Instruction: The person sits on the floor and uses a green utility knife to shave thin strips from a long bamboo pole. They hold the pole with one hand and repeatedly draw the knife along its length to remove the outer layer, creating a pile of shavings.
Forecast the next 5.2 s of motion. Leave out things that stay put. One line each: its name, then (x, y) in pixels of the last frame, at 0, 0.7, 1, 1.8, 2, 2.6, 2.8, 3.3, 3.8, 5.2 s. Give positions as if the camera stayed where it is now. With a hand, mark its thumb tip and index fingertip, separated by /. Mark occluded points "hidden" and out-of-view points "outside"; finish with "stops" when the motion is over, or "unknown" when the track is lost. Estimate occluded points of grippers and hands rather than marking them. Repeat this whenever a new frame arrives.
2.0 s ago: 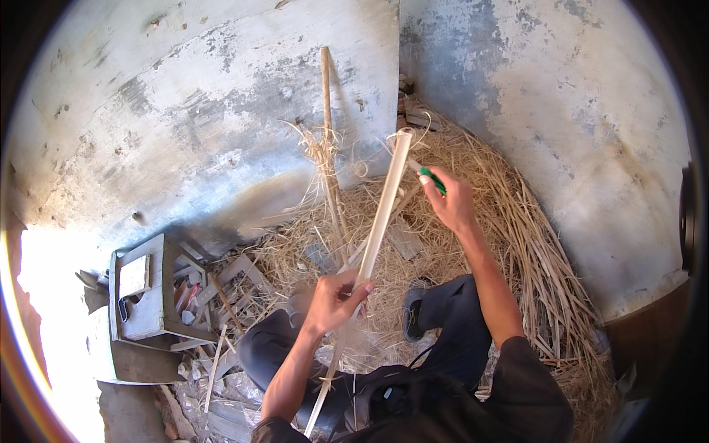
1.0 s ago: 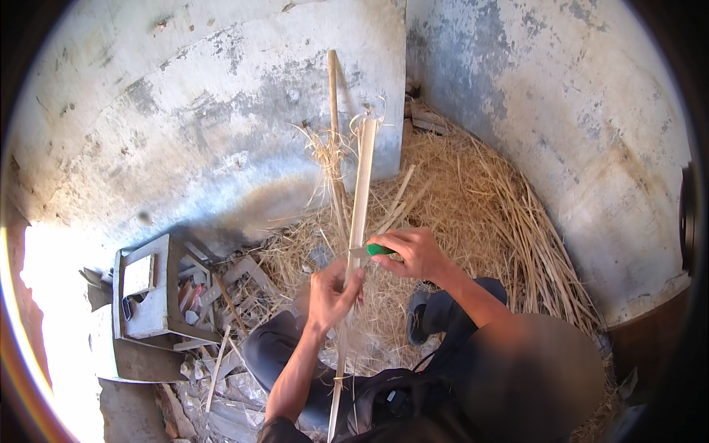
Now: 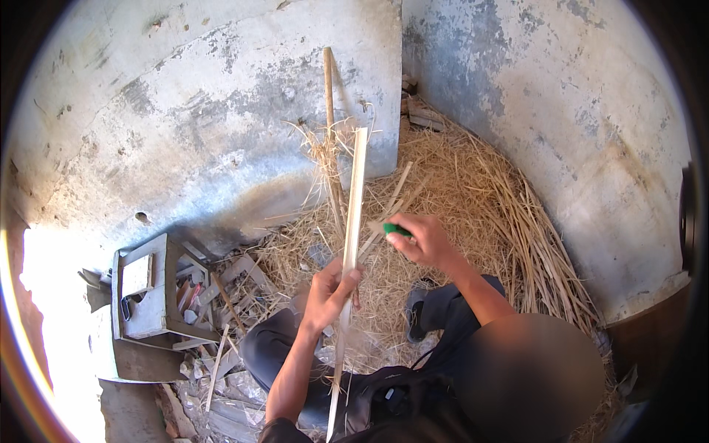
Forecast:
long pale bamboo strip: (349, 269) (346, 275) (352, 273) (352, 276) (348, 276) (349, 277) (350, 277) (373, 292) (349, 275) (364, 286)
green utility knife: (392, 229) (370, 253) (383, 233) (376, 248) (371, 252) (374, 248) (375, 244) (443, 171) (372, 251) (458, 161)
left hand: (357, 273)/(362, 271) (356, 274)/(358, 266) (359, 278)/(360, 274) (361, 275)/(362, 281) (360, 273)/(362, 278) (364, 275)/(363, 278) (365, 276)/(364, 273) (386, 299)/(376, 295) (355, 267)/(363, 272) (370, 283)/(374, 290)
right hand: (388, 236)/(387, 228) (369, 263)/(370, 248) (380, 236)/(383, 224) (372, 257)/(375, 243) (369, 262)/(371, 248) (370, 259)/(374, 244) (372, 252)/(376, 239) (436, 170)/(434, 168) (370, 260)/(371, 247) (447, 167)/(444, 168)

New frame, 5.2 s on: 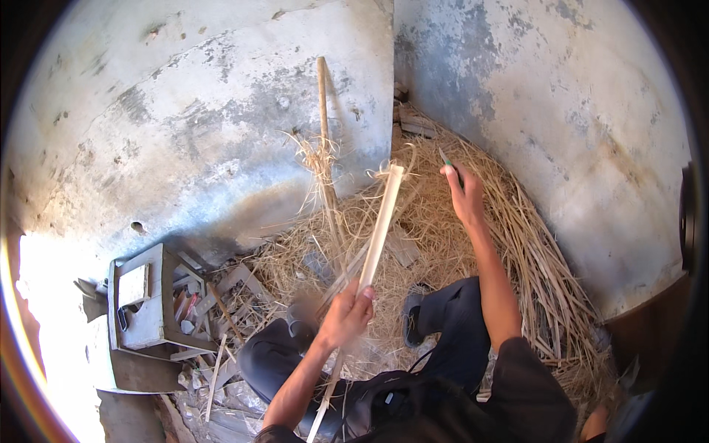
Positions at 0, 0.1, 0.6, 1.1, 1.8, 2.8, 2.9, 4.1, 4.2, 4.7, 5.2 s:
long pale bamboo strip: (362, 291) (348, 286) (345, 283) (345, 284) (358, 291) (351, 291) (351, 292) (357, 298) (357, 298) (359, 302) (355, 309)
green utility knife: (451, 167) (430, 188) (369, 253) (370, 250) (407, 201) (374, 243) (377, 242) (397, 216) (397, 215) (390, 223) (446, 160)
left hand: (368, 288)/(371, 296) (358, 280)/(363, 284) (352, 274)/(357, 276) (354, 275)/(356, 277) (365, 283)/(373, 285) (354, 270)/(359, 288) (354, 271)/(359, 290) (365, 265)/(369, 277) (365, 265)/(368, 279) (367, 270)/(372, 286) (358, 282)/(363, 299)
right hand: (440, 173)/(437, 174) (423, 190)/(422, 190) (367, 262)/(367, 248) (367, 259)/(369, 246) (400, 207)/(401, 195) (372, 251)/(376, 239) (373, 250)/(377, 238) (391, 222)/(391, 208) (391, 222)/(391, 208) (385, 231)/(388, 218) (434, 171)/(434, 171)

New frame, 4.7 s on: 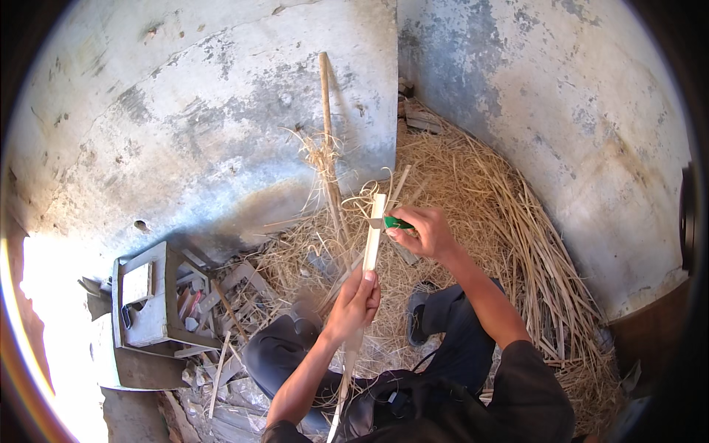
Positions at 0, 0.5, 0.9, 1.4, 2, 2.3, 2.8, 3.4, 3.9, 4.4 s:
green utility knife: (393, 223) (451, 157) (403, 212) (374, 250) (375, 245) (451, 167) (374, 249) (371, 253) (373, 246) (404, 207)
left hand: (370, 271)/(375, 287) (360, 283)/(365, 300) (353, 272)/(365, 281) (358, 274)/(367, 282) (357, 274)/(366, 285) (367, 286)/(373, 298) (349, 271)/(361, 288) (365, 277)/(368, 284) (361, 276)/(362, 288) (363, 282)/(368, 287)
right hand: (388, 231)/(391, 217) (439, 168)/(439, 168) (398, 216)/(394, 212) (371, 259)/(376, 247) (374, 254)/(377, 239) (444, 171)/(444, 169) (371, 258)/(374, 247) (369, 264)/(372, 250) (371, 253)/(373, 240) (397, 212)/(394, 209)

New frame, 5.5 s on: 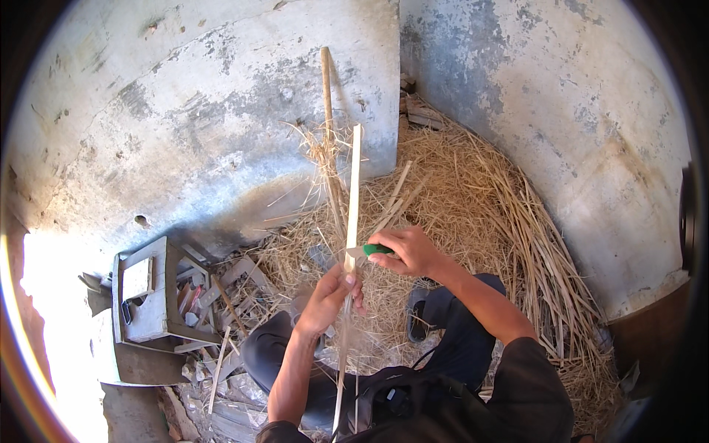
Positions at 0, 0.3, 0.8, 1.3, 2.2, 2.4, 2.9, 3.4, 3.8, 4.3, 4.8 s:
long pale bamboo strip: (349, 271) (346, 272) (343, 272) (364, 282) (346, 275) (347, 275) (368, 287) (352, 277) (347, 278) (350, 280) (357, 283)
green utility knife: (372, 249) (369, 254) (367, 250) (420, 187) (368, 253) (373, 244) (431, 181) (377, 242) (370, 251) (372, 249) (392, 208)
left hand: (355, 273)/(363, 270) (352, 272)/(360, 272) (352, 271)/(356, 273) (371, 289)/(370, 291) (358, 276)/(351, 281) (357, 276)/(351, 282) (378, 292)/(375, 293) (356, 273)/(366, 287) (359, 273)/(360, 277) (359, 273)/(361, 284) (366, 281)/(364, 294)
right hand: (370, 259)/(372, 247) (367, 263)/(371, 250) (365, 261)/(369, 245) (413, 190)/(412, 185) (366, 262)/(370, 248) (369, 253)/(374, 240) (425, 180)/(423, 179) (374, 252)/(376, 239) (369, 261)/(371, 246) (371, 258)/(373, 244) (390, 218)/(393, 208)

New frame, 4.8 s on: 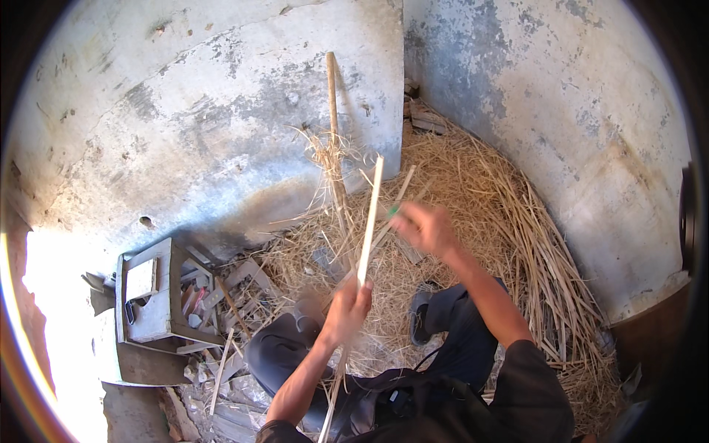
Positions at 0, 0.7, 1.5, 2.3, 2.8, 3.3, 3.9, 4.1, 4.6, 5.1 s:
long pale bamboo strip: (360, 286) (349, 283) (352, 286) (348, 283) (349, 284) (373, 297) (349, 284) (349, 286) (352, 287) (362, 292)
green utility knife: (394, 212) (370, 259) (381, 232) (370, 256) (372, 254) (434, 175) (371, 256) (371, 256) (379, 241) (424, 181)
left hand: (369, 284)/(367, 297) (363, 277)/(368, 274) (364, 279)/(363, 286) (359, 276)/(364, 280) (358, 277)/(362, 287) (381, 296)/(378, 307) (357, 276)/(364, 274) (356, 276)/(365, 275) (358, 278)/(363, 291) (368, 288)/(370, 301)
right hand: (392, 222)/(395, 212) (368, 268)/(373, 255) (377, 241)/(382, 230) (368, 266)/(373, 254) (372, 264)/(377, 250) (426, 180)/(426, 181) (368, 266)/(372, 253) (369, 266)/(373, 253) (374, 251)/(380, 239) (415, 185)/(413, 185)

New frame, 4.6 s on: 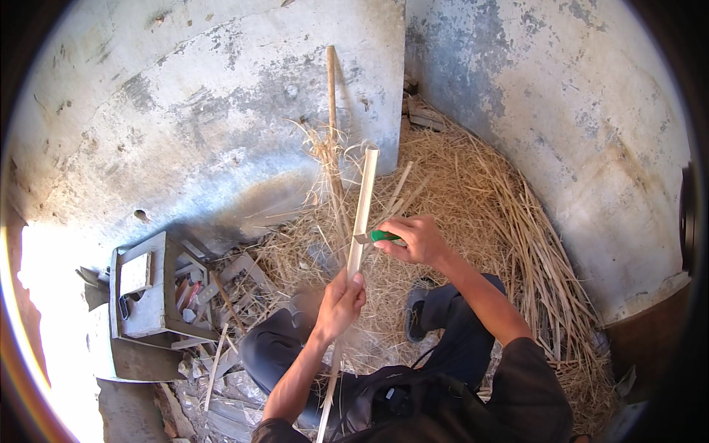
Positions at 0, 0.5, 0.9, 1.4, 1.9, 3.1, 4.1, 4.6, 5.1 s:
green utility knife: (380, 236) (426, 177) (420, 196) (371, 250) (372, 248) (400, 215) (367, 259) (367, 256) (376, 243)
right hand: (375, 246)/(381, 234) (417, 180)/(415, 181) (414, 200)/(412, 198) (369, 260)/(373, 248) (369, 257)/(374, 245) (396, 221)/(396, 217) (367, 269)/(372, 255) (367, 266)/(372, 252) (372, 255)/(379, 245)

